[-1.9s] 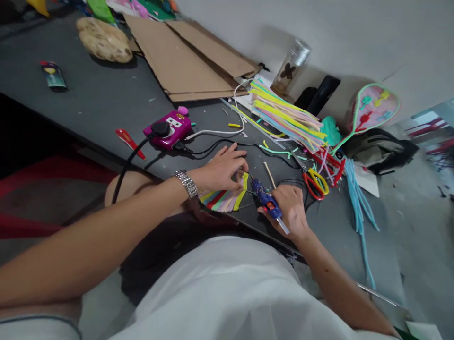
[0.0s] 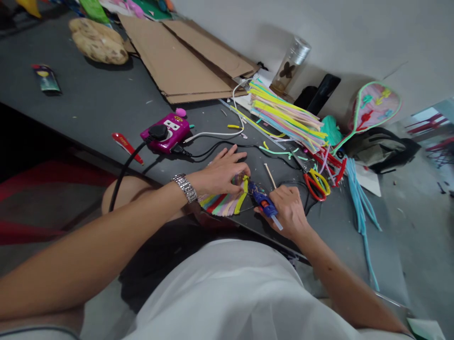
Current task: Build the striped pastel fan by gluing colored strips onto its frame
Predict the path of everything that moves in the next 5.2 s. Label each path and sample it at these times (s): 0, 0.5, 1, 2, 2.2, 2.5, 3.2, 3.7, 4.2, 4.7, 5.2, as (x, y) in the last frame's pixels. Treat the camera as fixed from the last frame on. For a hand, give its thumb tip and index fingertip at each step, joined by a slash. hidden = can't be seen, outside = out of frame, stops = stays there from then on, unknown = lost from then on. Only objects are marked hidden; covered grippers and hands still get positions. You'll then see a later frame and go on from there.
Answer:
blue hot glue gun: (264, 202) (263, 201) (286, 201) (362, 226) (351, 226) (346, 221) stops
striped pastel fan on wire frame: (223, 198) (223, 198) (224, 199) (219, 195) (216, 194) (221, 194) (222, 197) (222, 194) (222, 190) stops
short pale pink pipe cleaner: (270, 176) (270, 176) (270, 176) (270, 176) (270, 176) (270, 176) (262, 176) (261, 177) (261, 179) (262, 189) (265, 185)
right hand: (258, 204)/(270, 209) (259, 204)/(270, 209) (275, 209)/(283, 212) (358, 218)/(347, 222) (356, 221)/(348, 226) (341, 228)/(338, 232) (257, 181)/(264, 179) (253, 179)/(261, 182) (255, 181)/(262, 184) (260, 194)/(267, 193) (260, 188)/(269, 189)

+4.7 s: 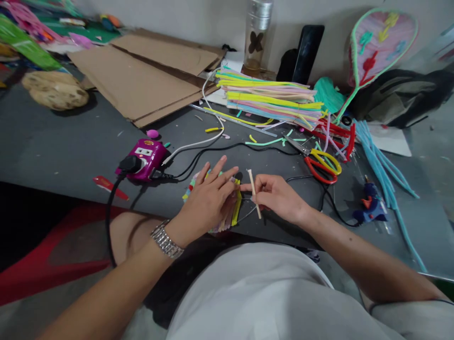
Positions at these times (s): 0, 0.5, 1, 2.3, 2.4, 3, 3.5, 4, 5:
short pale pink pipe cleaner: (254, 194) (256, 188) (256, 184) (247, 183) (247, 184) (238, 171) (241, 172) (263, 230) (255, 225)
left hand: (229, 194)/(237, 192) (230, 194)/(238, 192) (232, 195)/(236, 192) (237, 199)/(240, 193) (237, 199)/(240, 193) (236, 200)/(238, 195) (235, 200)/(238, 197) (236, 203)/(237, 195) (225, 211)/(235, 211)
right hand: (253, 200)/(260, 196) (250, 194)/(262, 191) (247, 186)/(263, 189) (238, 189)/(250, 187) (237, 190)/(249, 187) (238, 177)/(240, 179) (239, 179)/(242, 182) (253, 230)/(255, 234) (249, 225)/(240, 225)

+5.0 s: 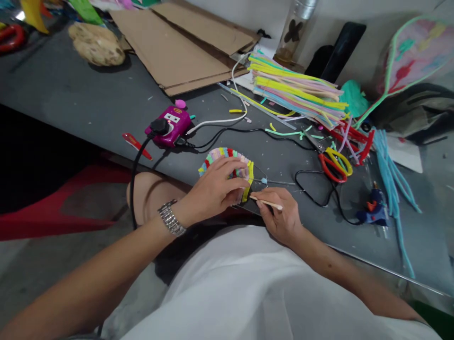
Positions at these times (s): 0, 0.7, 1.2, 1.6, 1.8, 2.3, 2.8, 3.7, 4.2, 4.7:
short pale pink pipe cleaner: (267, 202) (273, 203) (262, 212) (264, 208) (266, 209) (262, 214) (263, 212) (261, 202) (264, 203) (266, 200)
left hand: (239, 187)/(248, 189) (245, 202)/(252, 192) stops
right hand: (260, 203)/(254, 199) (265, 203)/(259, 203) (257, 211)/(248, 210) (259, 208)/(248, 206) (260, 209)/(252, 207) (259, 211)/(249, 208) (260, 211)/(251, 209) (260, 199)/(251, 201) stops

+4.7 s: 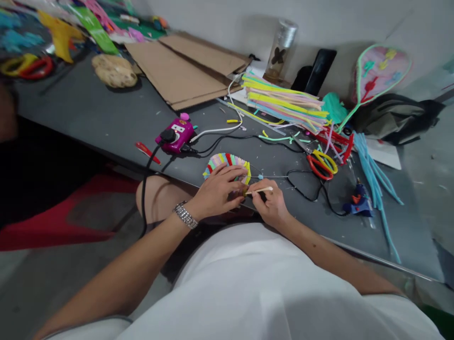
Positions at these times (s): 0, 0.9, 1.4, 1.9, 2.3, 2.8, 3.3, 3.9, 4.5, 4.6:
striped pastel fan on wire frame: (228, 174) (230, 175) (230, 171) (230, 177) (237, 180) (255, 159) (281, 167) (294, 161) (290, 167) (290, 167)
short pale pink pipe cleaner: (259, 191) (325, 224) (324, 227) (326, 194) (330, 191) stops
left hand: (241, 197)/(246, 192) (237, 187)/(243, 175) (235, 181)/(243, 175) (235, 194)/(238, 178) (224, 198)/(232, 186) (282, 131)/(268, 134) (287, 122)/(275, 118) (282, 198)/(269, 199) (280, 202)/(266, 202) (283, 205)/(267, 203)
right hand: (254, 191)/(250, 195) (321, 218)/(317, 211) (321, 220)/(315, 209) (322, 203)/(322, 198) (281, 178)/(272, 178) (272, 202)/(274, 204) (293, 219)/(289, 219) (291, 217)/(288, 218) (285, 220)/(282, 219) (285, 220)/(282, 219)

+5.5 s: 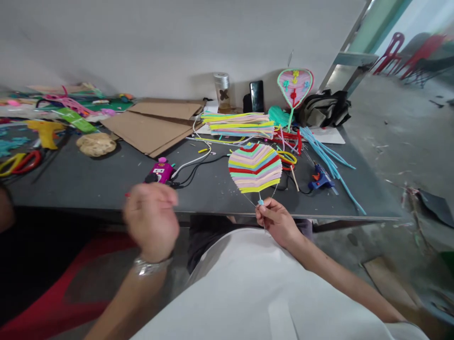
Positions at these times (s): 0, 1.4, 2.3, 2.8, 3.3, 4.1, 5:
striped pastel fan on wire frame: (255, 168) (222, 184) (223, 184) (223, 183) (224, 184) (221, 184) (225, 182)
left hand: (154, 187)/(161, 209) (224, 202)/(225, 201) (225, 200)/(224, 200) (228, 197)/(229, 192) (235, 193)/(234, 192) (234, 190)/(234, 189) (218, 190)/(221, 182)
right hand: (259, 207)/(265, 210) (236, 191)/(234, 196) (245, 183)/(242, 185) (246, 179)/(244, 183) (246, 178)/(244, 182) (243, 179)/(243, 182) (284, 149)/(280, 152)

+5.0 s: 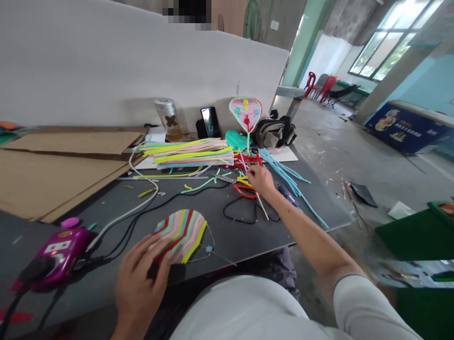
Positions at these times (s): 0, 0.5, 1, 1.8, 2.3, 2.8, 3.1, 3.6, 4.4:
striped pastel fan on wire frame: (179, 236) (180, 235) (176, 238) (172, 241) (172, 241) (171, 230) (208, 226) (206, 225) (196, 225)
short light blue pipe cleaner: hidden hidden hidden (211, 257) (207, 252) (212, 250) (195, 274) (196, 268) (195, 266)
left hand: (170, 252)/(172, 239) (159, 255)/(164, 247) (152, 257)/(159, 250) (196, 293)/(199, 304) (190, 281)/(199, 272) (185, 265)/(193, 255) (196, 276)/(200, 262) (204, 273)/(202, 266) (201, 264)/(198, 269)

